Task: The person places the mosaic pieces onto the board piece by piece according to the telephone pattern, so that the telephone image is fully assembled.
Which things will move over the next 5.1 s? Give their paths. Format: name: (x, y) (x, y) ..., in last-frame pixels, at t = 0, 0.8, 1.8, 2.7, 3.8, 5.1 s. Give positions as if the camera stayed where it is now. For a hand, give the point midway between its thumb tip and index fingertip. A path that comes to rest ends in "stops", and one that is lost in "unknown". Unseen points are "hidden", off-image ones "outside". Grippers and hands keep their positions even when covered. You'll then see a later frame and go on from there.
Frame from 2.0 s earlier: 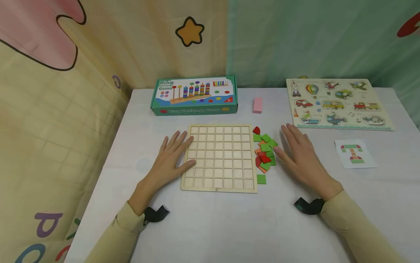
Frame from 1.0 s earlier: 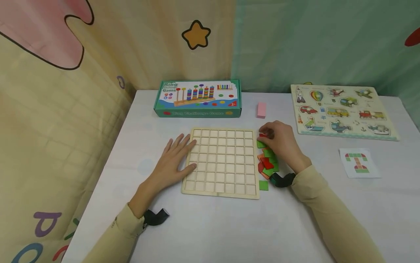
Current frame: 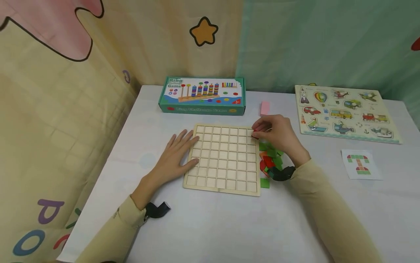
wooden grid board: (223, 159) (223, 159) (223, 159) (223, 159) (223, 158) (239, 158)
red quarter-circle tile: (255, 134) (242, 140) (257, 139) stops
green square tile: hidden hidden (272, 143) (243, 147) (258, 147) (258, 147)
green square tile: (263, 146) (263, 146) (263, 146) hidden hidden (280, 144)
right hand: (252, 132) (241, 136) (269, 143) (242, 143) (249, 152) (279, 144)

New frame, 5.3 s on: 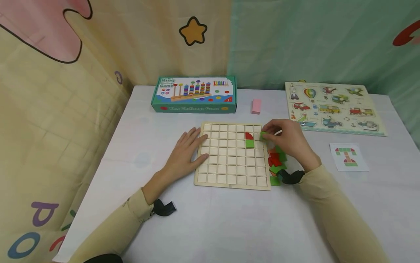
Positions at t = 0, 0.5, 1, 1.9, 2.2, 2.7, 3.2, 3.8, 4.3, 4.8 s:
green square tile: (264, 135) (235, 130) (231, 135) stops
green square tile: (276, 145) (276, 145) (276, 145) hidden hidden (283, 144) (275, 138) (240, 134) stops
right hand: (263, 134) (233, 127) (231, 133) (269, 136) (279, 142) (282, 144) (274, 137) (239, 131) (238, 133) (258, 136)

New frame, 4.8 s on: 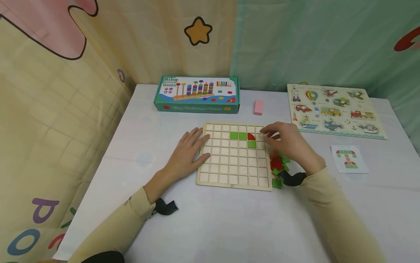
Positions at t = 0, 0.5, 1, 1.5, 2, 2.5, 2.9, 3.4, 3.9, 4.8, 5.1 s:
green square tile: hidden (282, 153) (273, 140) (233, 132) (226, 135) stops
orange square tile: (277, 151) (277, 151) (277, 151) (277, 151) (277, 151) (277, 151) (277, 151) (277, 151) (278, 152) (253, 136) (241, 138)
right hand: (261, 137) (278, 154) (270, 142) (231, 132) (224, 136) (223, 138) (245, 141) (277, 148) (275, 151) (252, 134) (239, 134)

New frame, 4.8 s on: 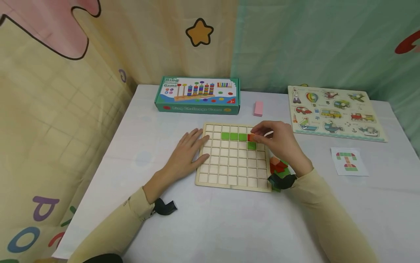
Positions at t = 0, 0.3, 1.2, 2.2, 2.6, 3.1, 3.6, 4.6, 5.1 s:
orange square tile: (253, 137) (241, 139) (234, 145) stops
red quarter-circle tile: (281, 166) (281, 166) (281, 166) (281, 166) (281, 166) (280, 162) (284, 158) (265, 145) (234, 129)
right hand: (252, 135) (239, 135) (233, 143) (263, 152) (275, 165) (275, 162) (280, 161) (262, 142) (228, 131)

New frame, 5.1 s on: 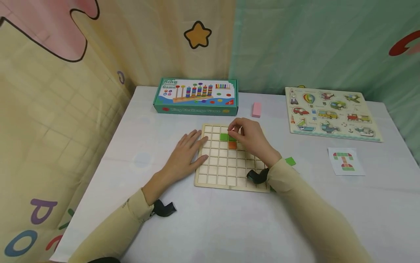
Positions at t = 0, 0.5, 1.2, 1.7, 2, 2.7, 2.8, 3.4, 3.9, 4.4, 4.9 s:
red quarter-circle tile: (233, 130) (217, 133) (216, 136) stops
red quarter-circle tile: (277, 165) (277, 165) (277, 165) (277, 165) (277, 165) (279, 160) (279, 157) (248, 155) (241, 163) stops
right hand: (227, 132) (214, 132) (217, 136) (256, 142) (272, 157) (276, 163) (276, 161) (247, 155) (240, 161) (254, 156) (271, 160)

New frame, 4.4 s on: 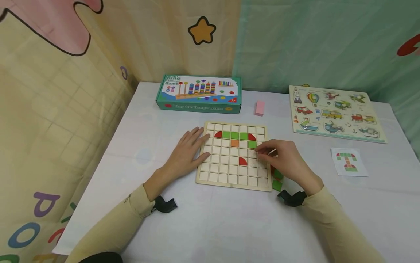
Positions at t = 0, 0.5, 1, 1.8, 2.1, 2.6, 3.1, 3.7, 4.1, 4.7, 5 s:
orange square tile: hidden (274, 159) (275, 160) (238, 154) (234, 158) stops
green square tile: (293, 161) (293, 161) (293, 161) (293, 161) (293, 161) (293, 161) (293, 161) (292, 161) (291, 162) (275, 157) (256, 164)
right hand: (257, 155) (274, 159) (273, 161) (237, 153) (232, 157) (232, 163) (263, 160) (289, 161) (291, 164) (277, 155) (259, 164)

